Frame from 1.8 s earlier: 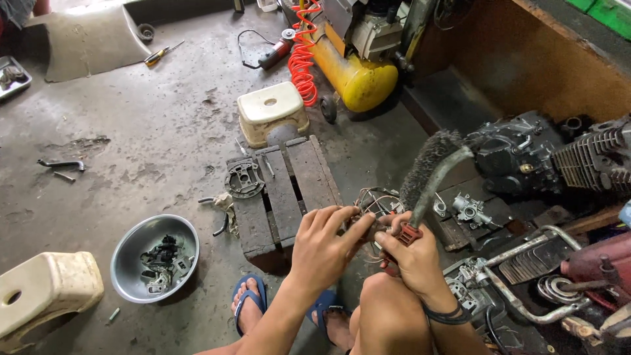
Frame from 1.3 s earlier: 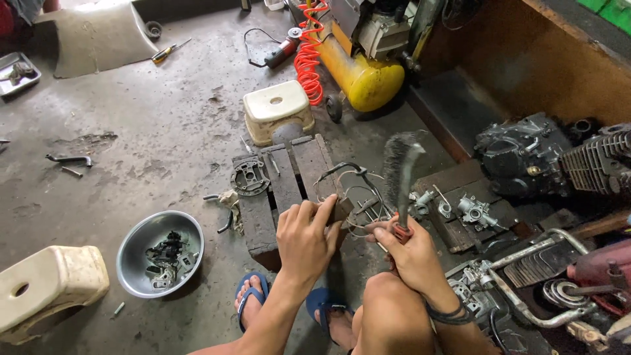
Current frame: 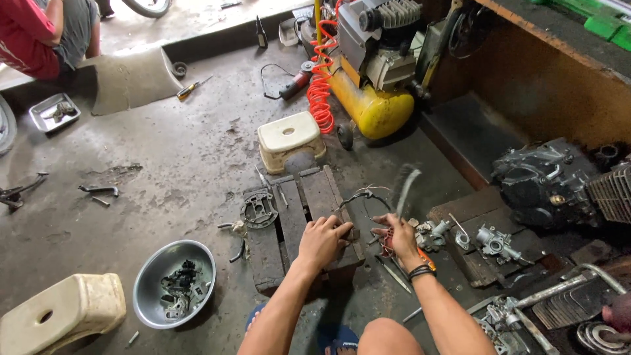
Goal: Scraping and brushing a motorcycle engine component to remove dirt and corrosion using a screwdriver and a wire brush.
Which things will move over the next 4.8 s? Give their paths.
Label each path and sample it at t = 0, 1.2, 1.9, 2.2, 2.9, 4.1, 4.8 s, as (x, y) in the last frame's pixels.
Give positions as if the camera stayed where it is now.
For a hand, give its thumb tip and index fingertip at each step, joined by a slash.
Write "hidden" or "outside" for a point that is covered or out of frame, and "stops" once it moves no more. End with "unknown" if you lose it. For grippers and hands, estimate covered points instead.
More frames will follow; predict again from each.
wire brush with red handle: (400, 202) (376, 242) (379, 241) (382, 239) (380, 237) stops
small rusty engine component with wires: (351, 233) (350, 241) (356, 247) stops
left hand: (343, 243)/(349, 227) (338, 248)/(350, 232) (346, 253)/(356, 239) (353, 253)/(357, 234) (350, 258)/(356, 244) (356, 265)/(355, 240) (356, 267)/(354, 240)
right hand: (388, 214)/(380, 217) (363, 259)/(366, 257) stops

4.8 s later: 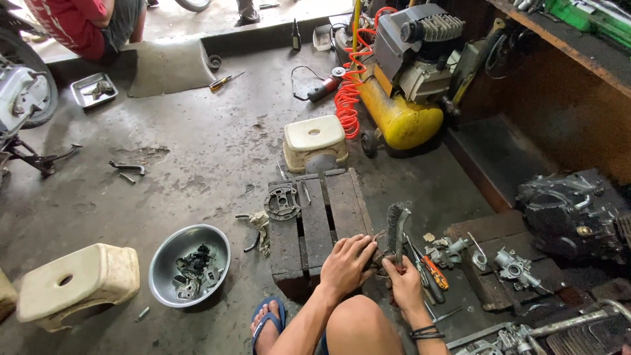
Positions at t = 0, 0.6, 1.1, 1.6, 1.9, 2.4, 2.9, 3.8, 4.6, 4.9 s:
wire brush with red handle: (398, 242) (393, 243) (401, 283) (397, 281) (395, 262) (399, 268) (399, 266) (400, 267) (406, 291) (390, 261)
right hand: (385, 260)/(385, 263) (386, 262)/(387, 265) (414, 300)/(398, 308) (404, 294)/(402, 308) (404, 279)/(396, 291) (407, 281)/(398, 293) (407, 279)/(398, 287) (412, 279)/(401, 290) (410, 303)/(412, 315) (402, 271)/(390, 283)

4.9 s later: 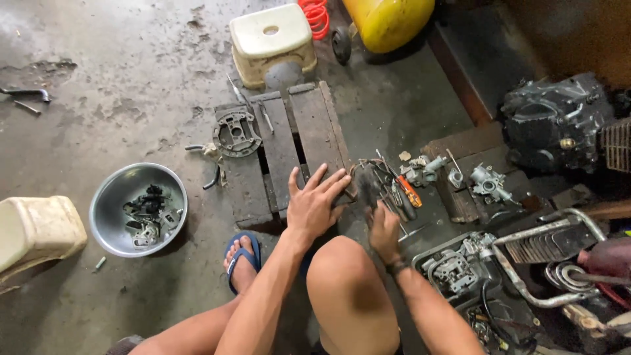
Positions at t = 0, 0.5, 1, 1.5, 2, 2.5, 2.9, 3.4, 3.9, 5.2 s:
wire brush with red handle: (369, 193) (370, 211) (374, 224) (383, 226) (387, 224) (389, 219) (389, 222) (384, 227) (385, 232) (381, 228)
right hand: (382, 204)/(368, 215) (381, 215)/(371, 228) (383, 233)/(376, 244) (389, 242)/(392, 250) (395, 234)/(394, 248) (399, 232)/(396, 247) (397, 234)/(396, 249) (394, 240)/(393, 255) (391, 240)/(388, 256) (387, 240)/(384, 255)

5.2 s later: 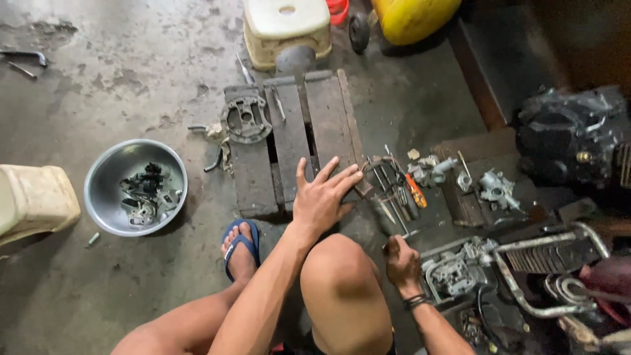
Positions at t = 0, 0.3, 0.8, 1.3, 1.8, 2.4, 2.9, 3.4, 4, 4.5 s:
wire brush with red handle: (386, 227) (379, 193) (377, 193) (379, 202) (379, 213) (393, 208) (389, 205) (386, 191) (377, 208) (384, 217)
right hand: (392, 239)/(388, 254) (388, 202)/(382, 215) (384, 204)/(378, 218) (382, 207)/(381, 216) (377, 231)/(383, 239) (397, 221)/(398, 235) (400, 216)/(393, 230) (393, 203)/(388, 216) (381, 219)/(384, 230) (393, 227)/(386, 239)

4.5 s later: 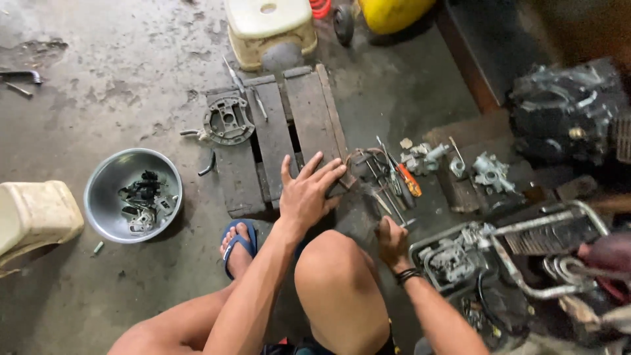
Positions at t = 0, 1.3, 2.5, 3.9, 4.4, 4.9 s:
wire brush with red handle: (375, 211) (387, 211) (371, 217) (359, 189) (362, 200) (361, 207)
left hand: (336, 200)/(343, 168) (353, 194)/(349, 154) (344, 171)/(357, 163) stops
right hand: (384, 220)/(378, 232) (379, 232)/(380, 227) (376, 232)/(378, 226) (362, 202)/(365, 199) (370, 215)/(368, 211) (367, 224)/(365, 218)

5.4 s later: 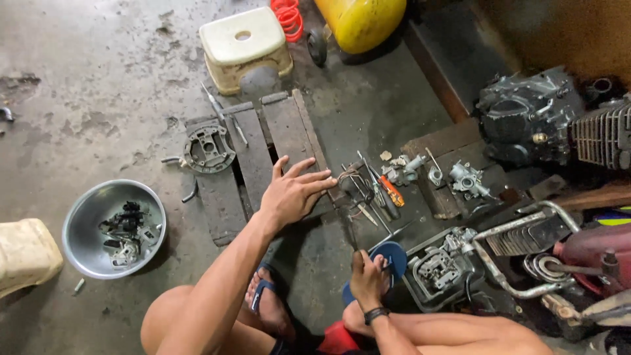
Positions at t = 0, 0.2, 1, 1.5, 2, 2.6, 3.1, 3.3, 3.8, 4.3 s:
wire brush with red handle: (353, 243) (355, 214) (353, 242) (361, 226) (355, 211) (346, 207) (349, 223) (358, 229) (353, 205) (344, 200)
right hand: (358, 254)/(357, 263) (356, 230)/(352, 231) (358, 254)/(356, 265) (369, 242)/(361, 240) (362, 232)/(357, 241) (352, 222)/(345, 221) (355, 237)/(352, 250) (363, 249)/(360, 252) (359, 220)/(353, 216) (350, 216)/(347, 223)

